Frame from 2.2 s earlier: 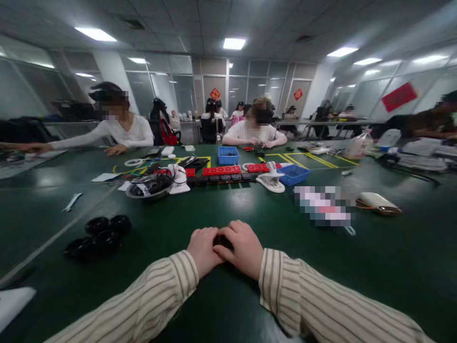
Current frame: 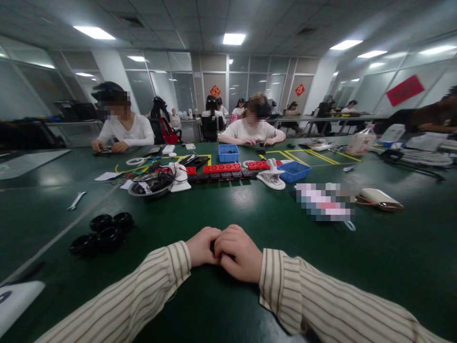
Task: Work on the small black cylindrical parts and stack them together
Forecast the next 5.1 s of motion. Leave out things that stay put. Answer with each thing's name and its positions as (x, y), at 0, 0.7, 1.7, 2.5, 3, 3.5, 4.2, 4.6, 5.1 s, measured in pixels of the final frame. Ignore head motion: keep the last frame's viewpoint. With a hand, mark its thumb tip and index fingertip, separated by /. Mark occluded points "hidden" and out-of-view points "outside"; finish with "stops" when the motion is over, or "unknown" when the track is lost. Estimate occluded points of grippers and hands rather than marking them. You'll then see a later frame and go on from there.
left hand: (222, 260)/(224, 252) (231, 265)/(222, 247) (231, 262)/(225, 248) (235, 277)/(226, 245) (222, 268)/(225, 250) (231, 264)/(224, 248) (222, 270)/(225, 249) (232, 264)/(228, 250) (222, 274)/(229, 255)
right hand: (224, 255)/(218, 262) (213, 250)/(222, 245) (216, 250)/(221, 248) (213, 253)/(221, 247) (222, 265)/(214, 269) (215, 251)/(220, 250) (223, 259)/(217, 259) (218, 251)/(223, 248) (224, 267)/(214, 275)

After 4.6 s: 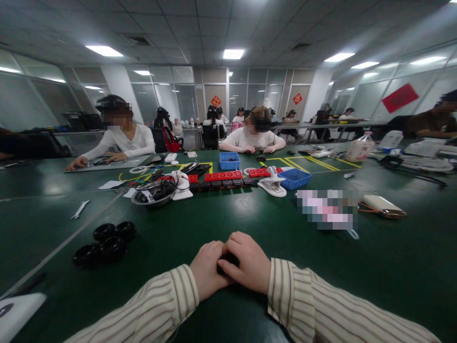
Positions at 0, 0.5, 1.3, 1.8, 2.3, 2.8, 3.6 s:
small black cylindrical part: (228, 263) (220, 266) (221, 272) (225, 265) (216, 265) (222, 267) (224, 269)
left hand: (234, 275)/(230, 260) (224, 285)/(232, 266) (224, 283)/(223, 270) (230, 279)/(223, 257) (223, 280)/(220, 267) (230, 284)/(224, 259) (229, 294)/(226, 264)
right hand: (221, 261)/(226, 258) (227, 278)/(217, 286) (225, 275)/(214, 279) (219, 266)/(217, 258) (224, 270)/(213, 272) (217, 273)/(216, 260) (217, 271)/(215, 262)

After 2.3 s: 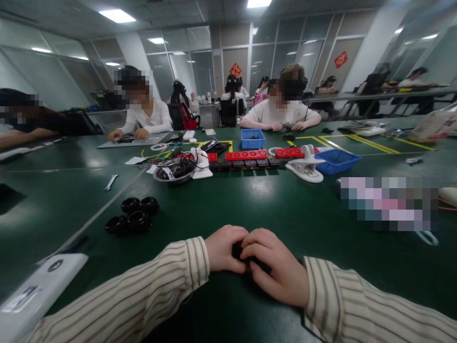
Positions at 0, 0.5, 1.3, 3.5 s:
small black cylindrical part: (243, 252) (250, 256) (251, 259) hidden
left hand: (248, 268)/(245, 254) (257, 274)/(250, 246) (256, 284)/(251, 251) unknown
right hand: (254, 263)/(242, 262) (245, 264)/(244, 249) (246, 262)/(243, 251) (251, 311)/(239, 300)

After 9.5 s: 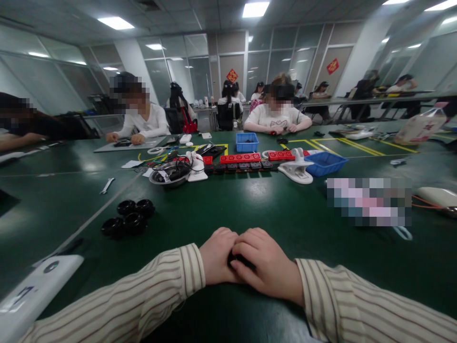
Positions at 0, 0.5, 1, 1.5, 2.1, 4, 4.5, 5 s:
left hand: (247, 277)/(242, 256) (241, 280)/(241, 261) (242, 279)/(245, 260) (246, 278)/(244, 256) (243, 288)/(251, 263) unknown
right hand: (234, 262)/(234, 260) (242, 279)/(228, 282) (239, 271)/(232, 271) (234, 266)/(232, 258) (239, 278)/(228, 275) (238, 278)/(227, 268) (239, 274)/(229, 273) (234, 272)/(227, 253)

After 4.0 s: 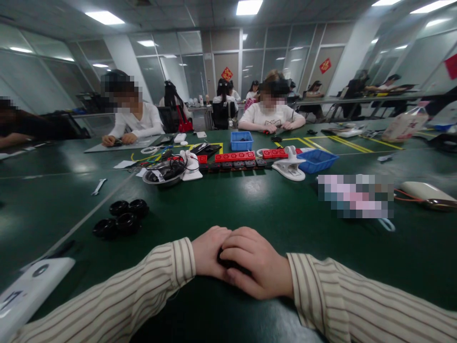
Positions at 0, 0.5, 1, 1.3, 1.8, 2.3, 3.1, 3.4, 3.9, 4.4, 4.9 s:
right hand: (230, 273)/(220, 264) (232, 269)/(223, 269) (227, 268)/(221, 250) (227, 263)/(222, 255) (233, 271)/(222, 267) (229, 262)/(223, 257) (227, 267)/(223, 252) (231, 264)/(223, 262) (230, 267)/(222, 258) (228, 263)/(222, 255) (229, 273)/(216, 262)

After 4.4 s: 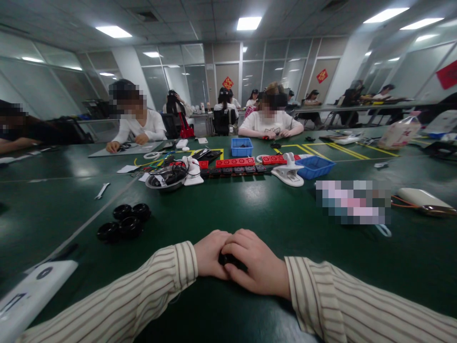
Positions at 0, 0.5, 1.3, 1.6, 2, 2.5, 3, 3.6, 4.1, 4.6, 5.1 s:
left hand: (233, 275)/(238, 258) (236, 284)/(243, 258) (230, 275)/(241, 257) (241, 285)/(245, 256) (234, 275)/(238, 257) (238, 283)/(244, 256) (233, 275)/(238, 257) (238, 283)/(244, 255) (231, 272)/(237, 260) (239, 278)/(244, 253) (232, 270)/(234, 257)
right hand: (228, 266)/(223, 258) (229, 275)/(217, 264) (233, 272)/(221, 272) (226, 271)/(222, 254) (229, 267)/(223, 266) (229, 273)/(219, 259) (230, 267)/(223, 264) (227, 271)/(221, 254) (234, 266)/(223, 265) (228, 269)/(222, 255) (233, 266)/(227, 268)

